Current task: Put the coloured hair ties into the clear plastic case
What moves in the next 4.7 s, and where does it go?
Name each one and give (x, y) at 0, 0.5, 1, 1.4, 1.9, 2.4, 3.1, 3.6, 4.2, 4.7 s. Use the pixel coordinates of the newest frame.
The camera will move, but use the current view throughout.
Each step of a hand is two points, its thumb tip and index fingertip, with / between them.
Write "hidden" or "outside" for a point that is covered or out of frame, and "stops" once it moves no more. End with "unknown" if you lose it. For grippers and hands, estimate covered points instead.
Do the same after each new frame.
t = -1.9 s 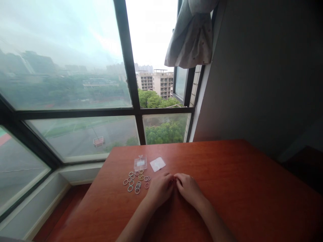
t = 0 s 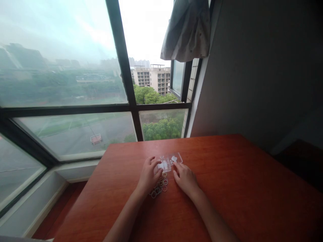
clear plastic lid with label: (176, 159) (174, 169) (172, 165) stops
bunch of coloured hair ties: (159, 186) (159, 185) (159, 185) (159, 185) (158, 185) (164, 186) (167, 190) stops
left hand: (160, 169)/(161, 163) (156, 167)/(156, 162) (155, 168)/(156, 163) (153, 168)/(153, 159) (154, 199)/(156, 183) (164, 194)/(165, 186) (161, 190)/(165, 188) (165, 200)/(163, 188) (164, 194)/(163, 190) (158, 179)/(155, 183)
right hand: (176, 171)/(173, 164) (180, 169)/(179, 169) (179, 171)/(175, 167) (178, 169)/(176, 166) (165, 184)/(161, 179) (169, 183)/(167, 185) (174, 185)/(171, 187) (172, 187)/(167, 184) (172, 204)/(165, 186) (174, 178)/(175, 181)

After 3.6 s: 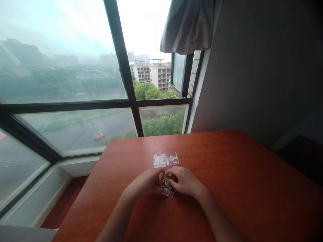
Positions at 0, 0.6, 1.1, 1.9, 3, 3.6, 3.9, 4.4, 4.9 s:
left hand: (164, 193)/(163, 182) (163, 188)/(163, 184) (158, 174)/(155, 178) (155, 176)/(155, 178) (164, 173)/(166, 175) (162, 167)/(163, 169) (153, 156)/(153, 158) stops
right hand: (171, 181)/(167, 179) (171, 197)/(165, 181) (174, 173)/(174, 176) (173, 182)/(170, 180) (169, 171)/(170, 173) (170, 169)/(169, 170) (170, 171)/(168, 173) (169, 173)/(168, 174) (168, 175)/(167, 175)

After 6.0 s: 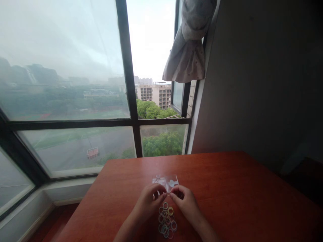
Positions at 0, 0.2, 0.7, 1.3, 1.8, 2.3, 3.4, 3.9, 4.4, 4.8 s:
left hand: (165, 194)/(166, 196) (164, 195)/(166, 198) (152, 180)/(153, 182) (152, 181)/(153, 182) (152, 181)/(153, 183) (161, 188)/(162, 188) (154, 179)/(153, 179) stops
right hand: (170, 194)/(170, 197) (169, 194)/(170, 197) (169, 198)/(168, 199) (168, 210)/(165, 208) (168, 213)/(164, 212) (169, 195)/(170, 195) (169, 196)/(170, 196) (167, 212)/(165, 211) (165, 218)/(162, 214) (166, 218)/(161, 216)

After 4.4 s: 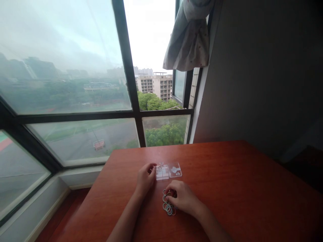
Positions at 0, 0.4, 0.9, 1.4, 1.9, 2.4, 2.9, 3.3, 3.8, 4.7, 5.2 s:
left hand: (156, 167)/(157, 166) (156, 168)/(157, 167) (158, 169)/(158, 168) (169, 177)/(170, 179) (158, 168)/(158, 170) (155, 168)/(156, 168) (156, 169)/(157, 169) (155, 168)/(156, 168) (169, 175)/(170, 179) (161, 170)/(161, 172) (156, 167)/(156, 166)
right hand: (168, 198)/(166, 195) (169, 198)/(165, 196) (169, 188)/(168, 189) (173, 177)/(173, 178) (173, 178)/(173, 178) (173, 183)/(172, 183) (171, 210)/(167, 204) (171, 205)/(167, 206) (174, 177)/(175, 178) (174, 178)/(174, 179) (175, 188)/(174, 190)

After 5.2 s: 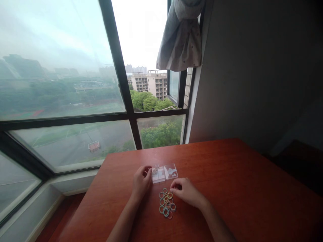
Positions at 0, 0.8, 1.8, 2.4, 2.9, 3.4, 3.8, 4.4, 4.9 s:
left hand: (152, 169)/(152, 169) (152, 172)/(153, 172) (166, 182)/(167, 184) (153, 170)/(154, 170) (153, 170)/(154, 171) (155, 174)/(156, 174) (155, 174)/(156, 174) (155, 174)/(157, 175) (163, 180)/(164, 181)
right hand: (172, 190)/(171, 192) (176, 210)/(173, 208) (170, 183)/(171, 183) (172, 183)/(171, 183) (173, 184)/(172, 186) (172, 193)/(171, 191) (174, 198)/(173, 198) (176, 204)/(174, 202) (170, 184)/(170, 185)

